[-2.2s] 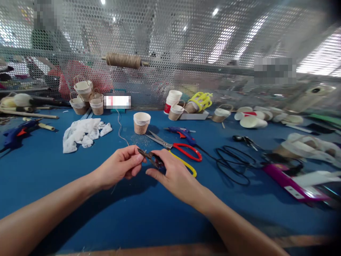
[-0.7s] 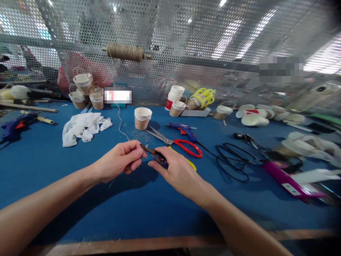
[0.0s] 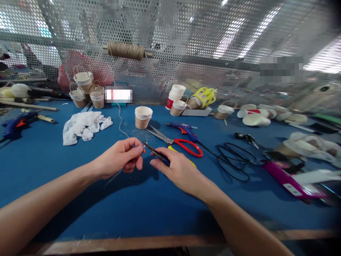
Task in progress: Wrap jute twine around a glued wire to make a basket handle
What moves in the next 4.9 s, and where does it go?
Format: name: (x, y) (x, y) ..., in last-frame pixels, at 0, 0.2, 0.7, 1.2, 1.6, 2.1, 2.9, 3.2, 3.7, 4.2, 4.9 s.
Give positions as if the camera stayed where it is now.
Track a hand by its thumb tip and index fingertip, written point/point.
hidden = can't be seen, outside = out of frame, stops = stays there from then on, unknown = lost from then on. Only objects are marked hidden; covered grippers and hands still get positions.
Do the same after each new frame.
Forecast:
dark-handled pliers: (159, 156) (160, 156) (159, 158) (158, 152) (158, 152) (159, 150) (162, 164) (159, 151) (161, 157) (158, 152) (157, 154)
thin twisted metal wire: (121, 171) (127, 167) (128, 178) (127, 167) (133, 169) (131, 165) (130, 198) (140, 153) (136, 187) (137, 153) (134, 175)
left hand: (145, 146)/(141, 154) (145, 151)/(142, 153) (144, 154)/(144, 158) (138, 150)/(142, 148) (141, 154)/(144, 150) (141, 148)/(144, 148) (147, 164)/(141, 169) (146, 154)/(140, 148) (146, 157)/(142, 161) (140, 152)/(138, 153) (145, 149)/(140, 153)
right hand: (150, 159)/(150, 157) (151, 158)/(152, 160) (150, 162)/(149, 164) (151, 154)/(152, 159) (152, 155)/(152, 160) (152, 154)/(155, 161) (151, 166)/(150, 169) (152, 152)/(153, 157) (152, 158)/(151, 159) (152, 154)/(153, 157) (148, 158)/(148, 153)

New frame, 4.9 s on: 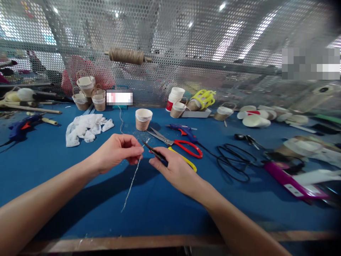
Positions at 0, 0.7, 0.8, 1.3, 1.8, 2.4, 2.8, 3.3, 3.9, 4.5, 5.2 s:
dark-handled pliers: (157, 154) (157, 157) (157, 157) (154, 155) (156, 155) (157, 150) (162, 145) (158, 150) stops
thin twisted metal wire: (135, 174) (137, 179) (134, 179) (137, 169) (134, 173) (133, 141) (137, 136) (127, 143) (136, 146) (136, 162) (137, 156)
left hand: (145, 149)/(140, 153) (147, 152)/(142, 156) (148, 152)/(143, 158) (144, 150)/(138, 154) (146, 149)/(139, 154) (144, 142)/(142, 147) (141, 142)/(144, 146) (143, 144)/(142, 152) (144, 149)/(142, 149) (148, 148)/(141, 154) (143, 146)/(142, 148)
right hand: (148, 158)/(149, 153) (150, 158)/(149, 158) (150, 159)/(149, 159) (147, 159)/(149, 158) (148, 157)/(148, 161) (150, 152)/(150, 157) (156, 148)/(156, 151) (153, 152)/(152, 153) (153, 152)/(153, 153) (151, 154)/(150, 157) (151, 154)/(152, 157)

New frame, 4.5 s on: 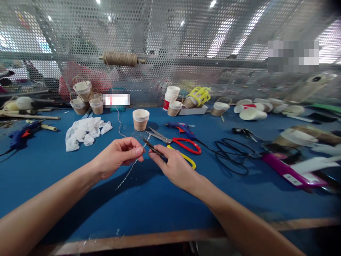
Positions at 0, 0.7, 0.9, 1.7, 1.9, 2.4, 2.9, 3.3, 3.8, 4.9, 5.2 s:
thin twisted metal wire: (134, 162) (135, 156) (140, 146) (145, 160) (143, 156) (142, 157) (137, 148) (137, 157) (140, 156) (140, 147) (140, 155)
left hand: (144, 147)/(139, 153) (140, 145)/(140, 147) (143, 152)/(139, 149) (142, 150)/(137, 152) (143, 151)/(139, 150) (145, 153)/(141, 153) (135, 151)/(133, 152) (140, 153)/(136, 156) (143, 153)/(139, 155) (138, 149)/(141, 152) (140, 154)/(139, 157)

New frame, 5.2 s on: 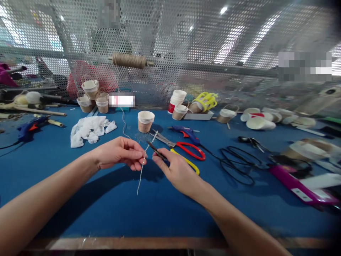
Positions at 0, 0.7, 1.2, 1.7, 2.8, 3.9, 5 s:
dark-handled pliers: (158, 154) (160, 149) (161, 149) (163, 147) (157, 153) stops
thin twisted metal wire: (144, 156) (148, 148) (149, 143) (151, 141) (143, 151) (150, 145) (150, 144)
left hand: (145, 156)/(143, 158) (142, 144)/(145, 143) (147, 144)/(147, 147) (144, 150)/(145, 145) (142, 156)/(138, 157) (142, 153)/(141, 154) (148, 155)/(142, 155)
right hand: (152, 156)/(153, 159) (156, 154)/(156, 158) (157, 152)/(156, 158) (160, 150)/(160, 155) (155, 157)/(153, 162) (154, 158)/(155, 159) (154, 156)/(154, 158)

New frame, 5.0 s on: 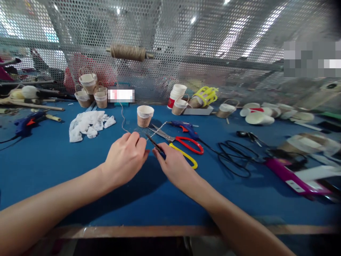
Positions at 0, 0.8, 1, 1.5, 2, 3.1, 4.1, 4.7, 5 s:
thin twisted metal wire: (149, 138) (150, 137) (150, 138) (150, 139) (151, 137) (148, 142) (155, 134) (150, 136) (156, 130)
left hand: (147, 148)/(141, 148) (149, 153)/(139, 147) (141, 146)/(139, 148) (147, 149)/(140, 150) (141, 149)/(140, 154) (146, 153)/(140, 156) (146, 149)/(140, 147) (144, 151)/(140, 152) (148, 150)/(141, 149)

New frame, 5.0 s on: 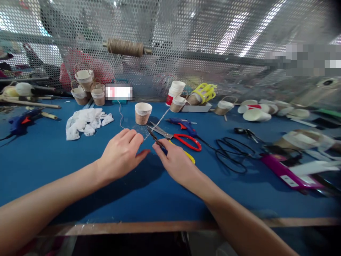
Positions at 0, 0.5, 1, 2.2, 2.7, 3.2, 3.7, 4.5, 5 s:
left hand: (146, 148)/(139, 147) (138, 140)/(135, 145) (143, 148)/(138, 150) (148, 152)/(141, 153) (149, 150)/(141, 147) (139, 144)/(136, 146) (148, 151)/(141, 155) (152, 153)/(140, 150) (142, 146)/(136, 154)
right hand: (154, 145)/(154, 148) (153, 146)/(154, 150) (152, 147)/(152, 151) (153, 146)/(154, 151) (155, 144)/(155, 148) (155, 145)/(156, 148) (153, 146)/(155, 156) (156, 142)/(157, 149) (155, 143)/(155, 147)

